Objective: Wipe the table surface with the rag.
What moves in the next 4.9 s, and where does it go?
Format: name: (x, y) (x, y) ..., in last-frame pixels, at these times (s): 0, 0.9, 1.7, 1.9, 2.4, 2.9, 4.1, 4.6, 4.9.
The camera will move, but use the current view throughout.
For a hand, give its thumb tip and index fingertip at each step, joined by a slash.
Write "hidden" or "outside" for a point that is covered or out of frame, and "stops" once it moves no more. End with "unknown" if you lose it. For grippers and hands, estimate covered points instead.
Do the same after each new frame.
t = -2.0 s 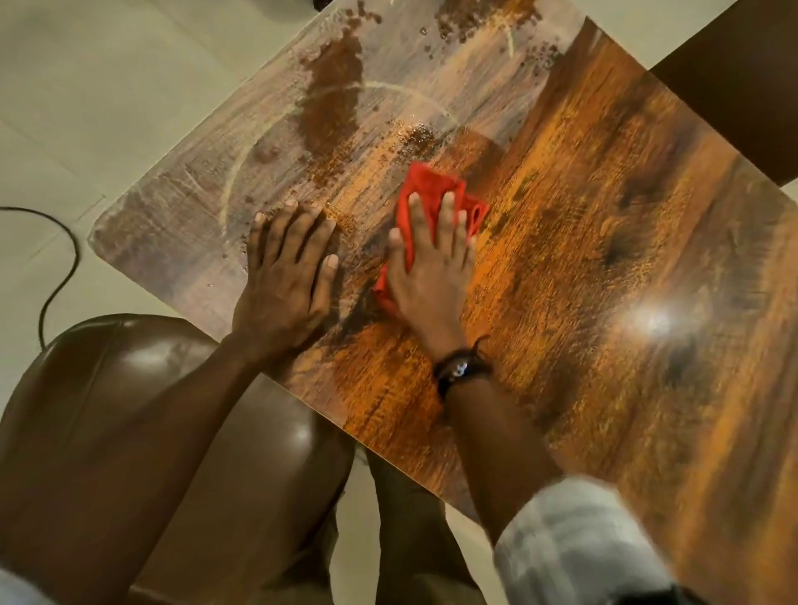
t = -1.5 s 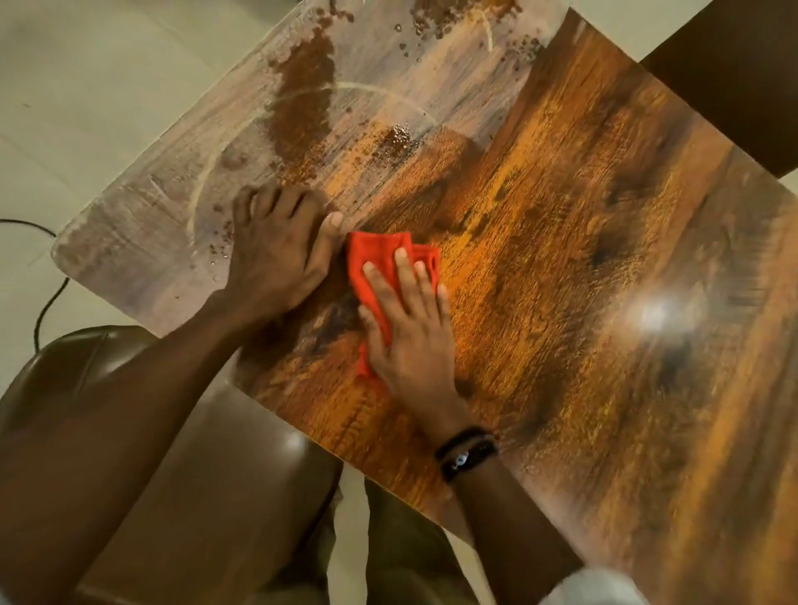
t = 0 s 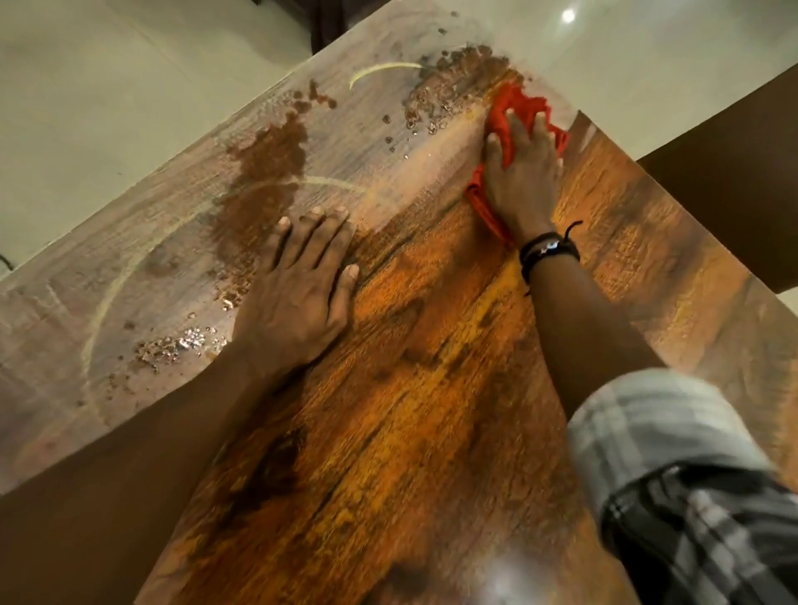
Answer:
red cleaning rag: (514, 152) (538, 96) (452, 170) (469, 131) (347, 236) (240, 365) outside (147, 556) (57, 476)
left hand: (351, 269)/(344, 222) (351, 270)/(344, 225) (345, 267)/(337, 222) (348, 269)/(340, 221) (171, 338)/(163, 286) (0, 398)/outside outside outside outside
right hand: (493, 138)/(512, 116) (517, 73)/(534, 51) (429, 162)/(456, 125) (439, 118)/(467, 82) (305, 256)/(327, 204) (204, 384)/(215, 317) outside (116, 599)/(108, 522) (4, 518)/outside

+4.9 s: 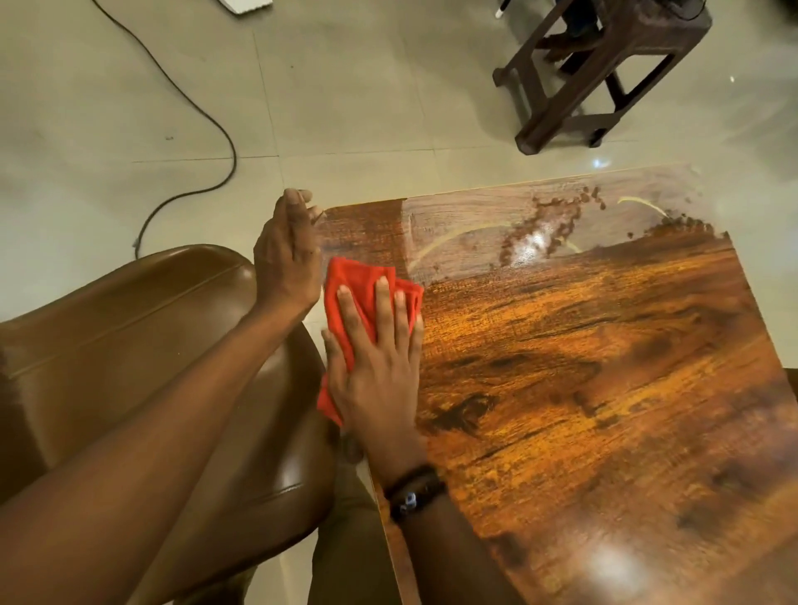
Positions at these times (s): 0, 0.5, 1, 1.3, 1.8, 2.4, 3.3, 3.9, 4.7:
red cleaning rag: (368, 327) (562, 221) (505, 229) (394, 246) (561, 202) (373, 362) (660, 216) (576, 222) (710, 229)
left hand: (285, 190)/(311, 194) (386, 202)/(368, 175) (341, 188)/(340, 169) (344, 187)/(333, 165) (348, 188)/(339, 169) (379, 177)/(359, 153) (569, 206)/(550, 171) (582, 189)/(553, 152) (574, 202)/(549, 178)
right hand: (331, 331)/(348, 288) (545, 210)/(554, 182) (480, 225)/(496, 192) (376, 254)/(379, 211) (541, 184)/(555, 165) (350, 381)/(357, 334) (651, 198)/(664, 183) (559, 221)/(572, 192) (719, 209)/(716, 217)

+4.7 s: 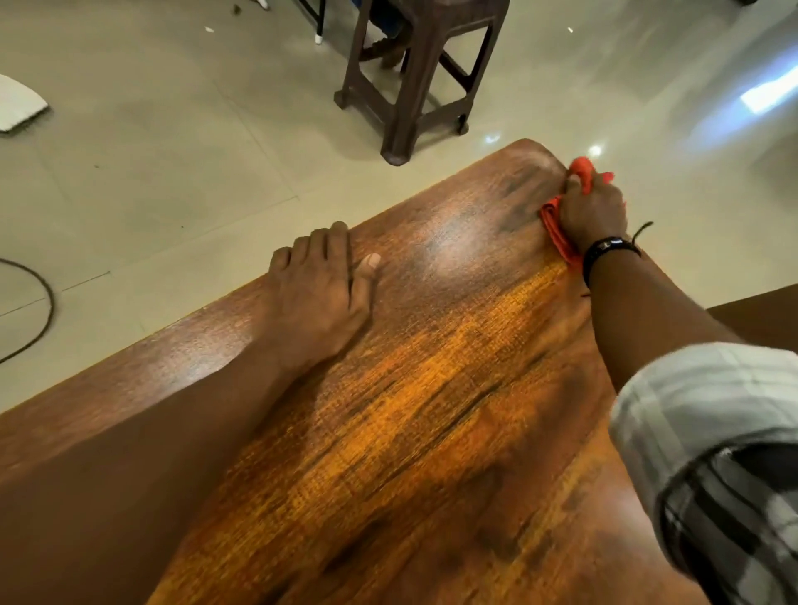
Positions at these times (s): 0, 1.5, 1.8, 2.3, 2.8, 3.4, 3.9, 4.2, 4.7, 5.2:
red cleaning rag: (575, 206) (203, 440) outside outside outside outside outside outside outside outside
left hand: (374, 258)/(342, 230) outside/(71, 437) outside outside unknown
right hand: (573, 182)/(576, 189) (113, 481)/(164, 403) outside outside outside outside outside outside outside outside

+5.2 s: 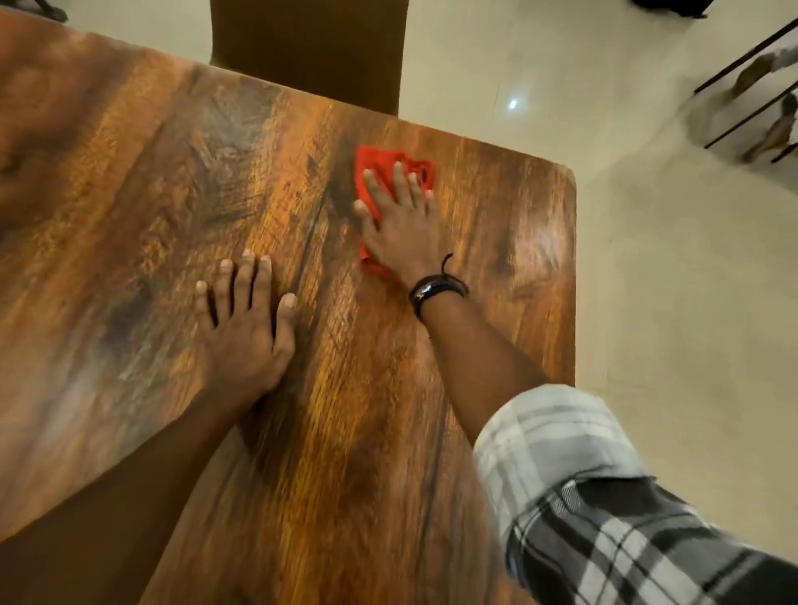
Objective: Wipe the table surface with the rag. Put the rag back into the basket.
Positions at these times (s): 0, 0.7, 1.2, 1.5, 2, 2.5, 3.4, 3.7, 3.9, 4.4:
red cleaning rag: (390, 202) (436, 329) (530, 169) (552, 228) (492, 454) outside outside outside outside hidden
left hand: (285, 297)/(261, 259) (321, 342)/(317, 290) (324, 337)/(329, 291) (321, 336)/(327, 291) (315, 478)/(324, 418) outside outside outside outside unknown
right hand: (365, 203)/(375, 170) (413, 335)/(426, 292) (512, 156)/(528, 137) (541, 216)/(566, 201) (461, 468)/(475, 415) outside outside outside outside unknown

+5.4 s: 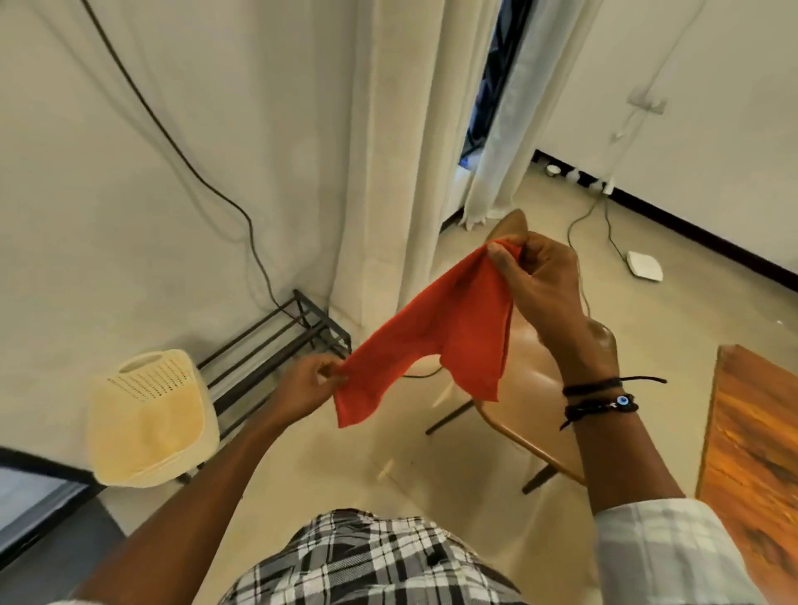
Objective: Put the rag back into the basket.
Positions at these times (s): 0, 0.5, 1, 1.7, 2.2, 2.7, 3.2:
red cleaning rag: (443, 327) (304, 342) (253, 369) (135, 412) (80, 373) (142, 407) (130, 383)
left hand: (350, 376)/(350, 374) (247, 357)/(233, 345) (226, 362)/(217, 358) (109, 444)/(106, 452) (13, 392)/(21, 382) (110, 456)/(108, 446) (81, 416)/(86, 414)
right hand: (491, 245)/(490, 250) (362, 285)/(360, 280) (243, 385)/(224, 356) (134, 355)/(113, 367) (145, 343)/(134, 334) (201, 412)/(192, 401) (178, 367)/(170, 361)

